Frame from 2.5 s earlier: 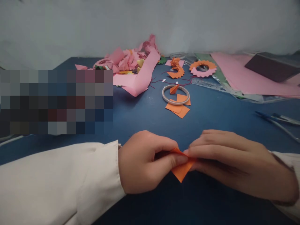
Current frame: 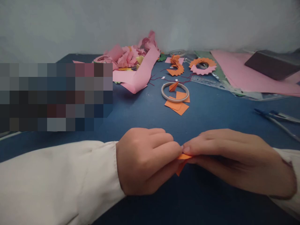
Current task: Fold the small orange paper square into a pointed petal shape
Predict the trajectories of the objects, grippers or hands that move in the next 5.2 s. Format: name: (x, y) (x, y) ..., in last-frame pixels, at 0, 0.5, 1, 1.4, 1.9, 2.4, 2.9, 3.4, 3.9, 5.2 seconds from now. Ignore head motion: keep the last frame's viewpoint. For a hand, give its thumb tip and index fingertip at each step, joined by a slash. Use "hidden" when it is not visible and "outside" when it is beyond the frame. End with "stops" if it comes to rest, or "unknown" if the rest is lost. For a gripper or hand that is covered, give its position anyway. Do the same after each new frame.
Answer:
small orange paper square: (182, 161) (180, 161) (178, 156) (179, 155) (179, 152) (181, 154) (189, 142) (191, 139) (192, 133) (187, 145)
left hand: (183, 157)/(178, 162) (171, 154)/(176, 167) (183, 149)/(174, 168) (182, 151)/(179, 168) (178, 150)/(177, 166) (183, 152)/(178, 167) (182, 145)/(178, 159) (182, 146)/(181, 162) (184, 146)/(181, 150) (185, 140)/(178, 162)
right hand: (195, 153)/(185, 157) (195, 155)/(186, 158) (192, 154)/(190, 156) (192, 152)/(189, 154) (191, 153)/(187, 152) (195, 151)/(193, 154) (202, 138)/(200, 140) (205, 137)/(201, 136) (205, 134)/(202, 133) (198, 156)/(196, 161)

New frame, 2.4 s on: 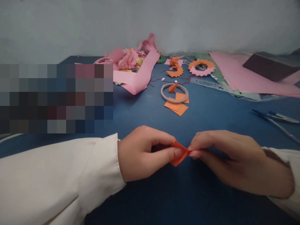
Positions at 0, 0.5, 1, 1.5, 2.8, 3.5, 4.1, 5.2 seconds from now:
small orange paper square: (180, 153) (187, 142) (189, 139) (190, 132) (186, 144) (180, 158) (179, 130) (178, 156)
left hand: (182, 152)/(176, 167) (180, 144)/(177, 158) (180, 145)/(180, 161) (183, 146)/(180, 150) (183, 140)/(176, 161) (177, 153)/(167, 164) (183, 141)/(178, 144) (183, 153)/(173, 171)
right hand: (193, 150)/(191, 154) (200, 138)/(198, 139) (203, 137)/(199, 136) (203, 134)/(199, 133) (196, 156)/(193, 160) (199, 163)/(199, 156) (189, 138)/(188, 146) (184, 164)/(177, 150)

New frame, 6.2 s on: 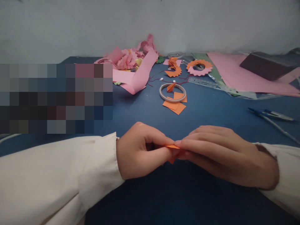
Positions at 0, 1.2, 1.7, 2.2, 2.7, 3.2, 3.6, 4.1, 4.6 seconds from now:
small orange paper square: (174, 152) (175, 150) (175, 151) (175, 149) (175, 136) (174, 135) (177, 128) (178, 126) (171, 134)
left hand: (177, 149)/(178, 164) (181, 146)/(173, 165) (180, 146)/(179, 162) (180, 146)/(174, 166) (180, 166)/(168, 136) (163, 133)/(160, 135) (165, 133)/(168, 132) (166, 132)/(170, 130) (164, 136)/(159, 141)
right hand: (186, 157)/(177, 148) (190, 152)/(182, 146) (194, 157)/(184, 145) (191, 153)/(184, 146) (189, 138)/(185, 134) (194, 135)/(182, 132) (196, 131)/(189, 130) (192, 130)/(188, 129) (187, 139)/(180, 137)

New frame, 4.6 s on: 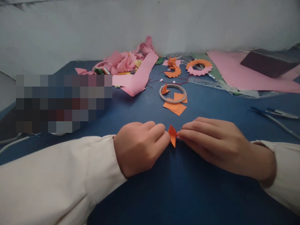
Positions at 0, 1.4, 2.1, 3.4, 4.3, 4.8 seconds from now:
small orange paper square: (172, 136) (174, 141) stops
left hand: (165, 139)/(160, 143) (168, 139)/(173, 140) (169, 138)/(172, 140) (173, 135)/(174, 136) stops
right hand: (188, 141)/(181, 139) (182, 139)/(176, 140) (184, 138)/(180, 140) stops

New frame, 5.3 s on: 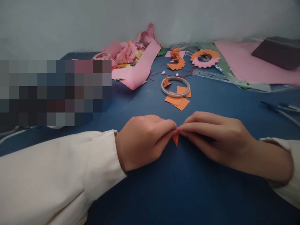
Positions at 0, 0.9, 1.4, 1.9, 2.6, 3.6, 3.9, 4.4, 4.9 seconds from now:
left hand: (174, 132)/(174, 133) (173, 131)/(173, 132) (173, 132)/(173, 134) (172, 132)/(174, 132) (169, 133)/(173, 132) (169, 135)/(171, 136) (169, 136)/(172, 136) (171, 138)/(176, 138) (172, 138)/(174, 141)
right hand: (187, 133)/(179, 135) (186, 136)/(178, 137) (183, 135)/(179, 136) (184, 136)/(178, 135) (182, 135)/(183, 140) (191, 132)/(200, 137) (184, 139)/(180, 129) (197, 134)/(185, 142) (188, 136)/(193, 144)

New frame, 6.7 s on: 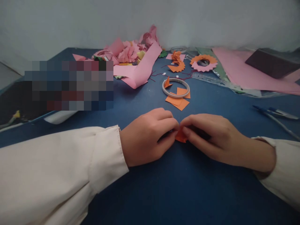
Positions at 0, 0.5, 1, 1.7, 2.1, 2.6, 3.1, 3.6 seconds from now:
small orange paper square: (181, 135) (181, 136) (180, 137) (180, 136) (180, 139) (175, 134) stops
left hand: (177, 132)/(178, 134) (179, 130)/(178, 136) (179, 132)/(176, 137) (179, 132)/(176, 136) (178, 133)/(174, 138) (166, 133)/(166, 135) stops
right hand: (186, 132)/(181, 135) (186, 132)/(181, 134) (182, 134)/(186, 138) (185, 134)/(183, 136) (188, 136)/(185, 140) (187, 130)/(180, 130) (187, 130)/(175, 126) (192, 134)/(179, 137)

